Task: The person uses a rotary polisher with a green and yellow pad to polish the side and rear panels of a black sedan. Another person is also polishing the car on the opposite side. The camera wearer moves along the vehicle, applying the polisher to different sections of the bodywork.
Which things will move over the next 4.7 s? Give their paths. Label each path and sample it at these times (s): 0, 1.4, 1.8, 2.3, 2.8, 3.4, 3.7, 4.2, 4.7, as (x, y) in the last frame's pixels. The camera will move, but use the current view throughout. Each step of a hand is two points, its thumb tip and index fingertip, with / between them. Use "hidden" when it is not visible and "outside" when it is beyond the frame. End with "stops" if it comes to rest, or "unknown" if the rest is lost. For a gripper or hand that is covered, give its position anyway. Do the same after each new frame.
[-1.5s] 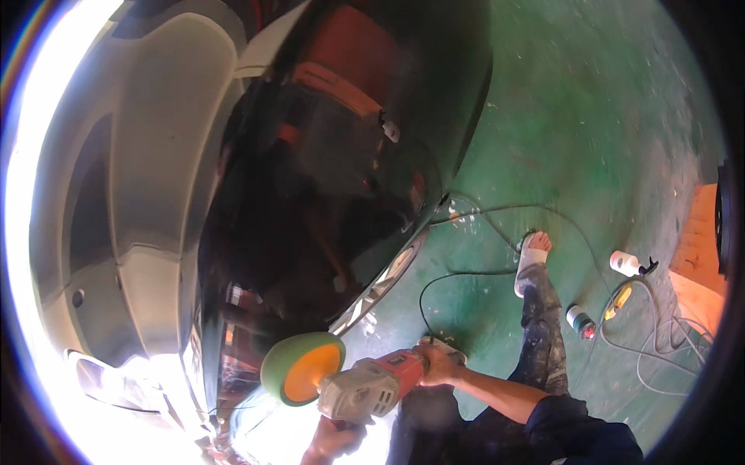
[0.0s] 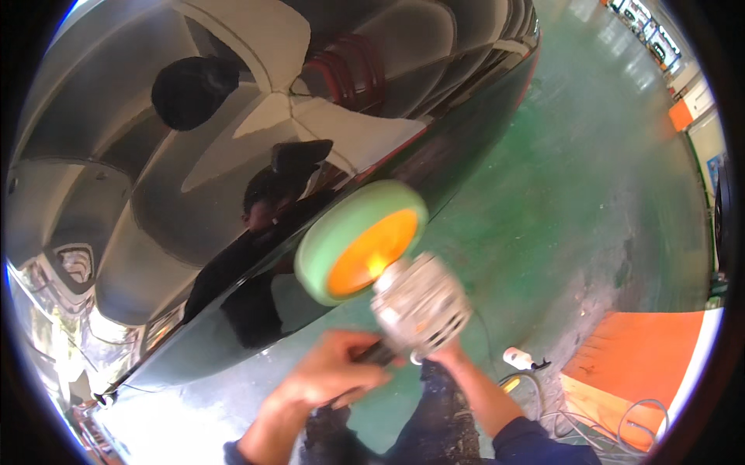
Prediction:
red rotary polisher with green and yellow pad: (407, 291) (351, 320) (251, 395) (366, 311) (208, 407) (261, 377) (212, 399) (201, 408) (237, 390)
left hand: (384, 380)/(395, 364) (312, 419)/(326, 399) (221, 448)/(227, 411) (274, 398)/(267, 390) (189, 432)/(186, 430) (221, 422)/(211, 413) (205, 408)/(197, 403) (202, 412)/(188, 399) (226, 421)/(216, 412)
right hand: (414, 342)/(415, 316) (366, 352)/(366, 327) (305, 392)/(308, 370) (360, 364)/(367, 341) (251, 412)/(255, 401) (305, 400)/(312, 375) (251, 395)/(257, 391) (238, 414)/(256, 407) (289, 414)/(306, 393)

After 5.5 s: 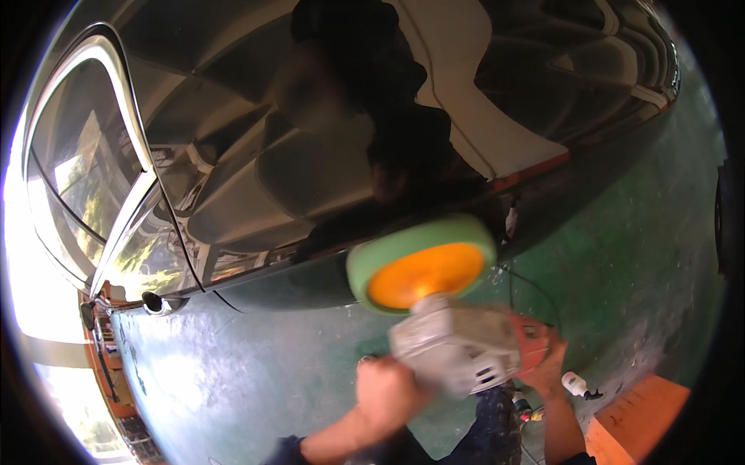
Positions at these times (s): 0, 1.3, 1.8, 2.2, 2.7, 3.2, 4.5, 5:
red rotary polisher with green and yellow pad: (454, 331) (426, 327) (426, 325) (510, 281) (430, 326) (478, 306) (274, 335) (277, 325)
left hand: (426, 376)/(414, 369) (414, 375)/(399, 370) (423, 365)/(415, 351) (485, 339)/(478, 334) (413, 364)/(408, 361) (448, 361)/(444, 352) (235, 365)/(229, 361) (237, 354)/(238, 344)
right hand: (500, 356)/(522, 335) (473, 356)/(489, 331) (477, 350)/(492, 326) (512, 324)/(523, 303) (457, 350)/(468, 330) (474, 345)/(490, 320) (357, 399)/(371, 386) (393, 415)/(416, 397)

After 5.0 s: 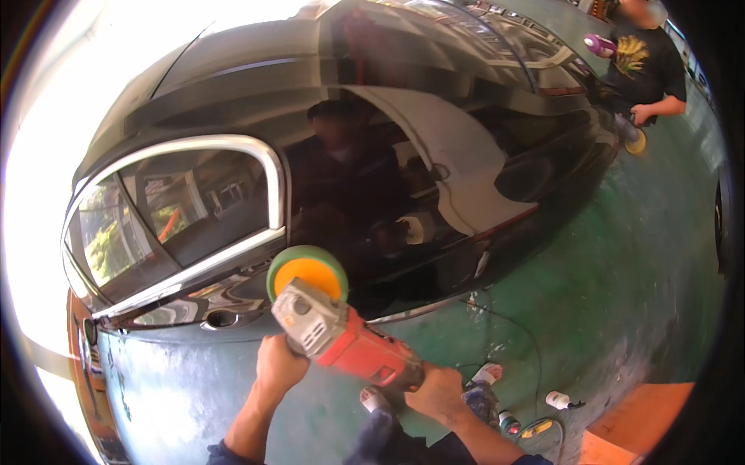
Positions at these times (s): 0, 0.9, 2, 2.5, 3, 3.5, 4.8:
red rotary polisher with green and yellow pad: (332, 329) (537, 265) (242, 415) outside outside outside hidden
left hand: (303, 349)/(301, 344) (520, 283)/(509, 278) (229, 449)/(230, 444) outside outside unknown
right hand: (405, 388)/(419, 376) (546, 339)/(552, 336) (288, 431)/(301, 418) outside outside outside unknown

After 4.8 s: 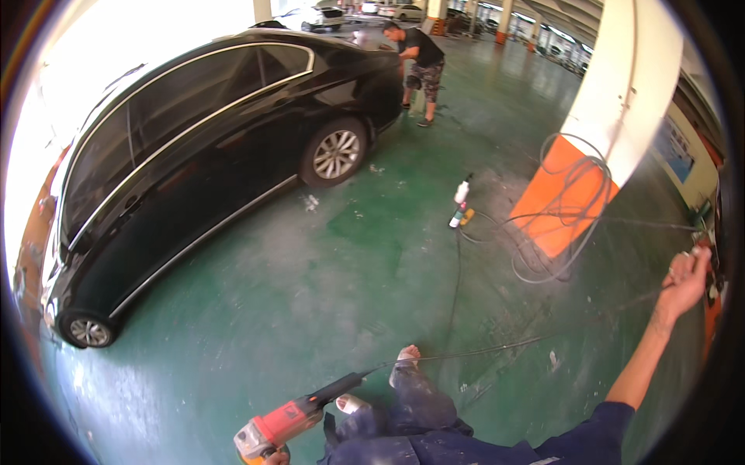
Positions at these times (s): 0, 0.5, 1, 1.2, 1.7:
red rotary polisher with green and yellow pad: (283, 423) (310, 406) (282, 408) (262, 411) (248, 350)
black power cord: (536, 339) (526, 364) (512, 396) (486, 355) (378, 295)
left hand: (284, 459)/(279, 454) (300, 441)/(296, 435) (289, 440)/(287, 429) (276, 439)/(275, 428) (247, 377)/(250, 370)

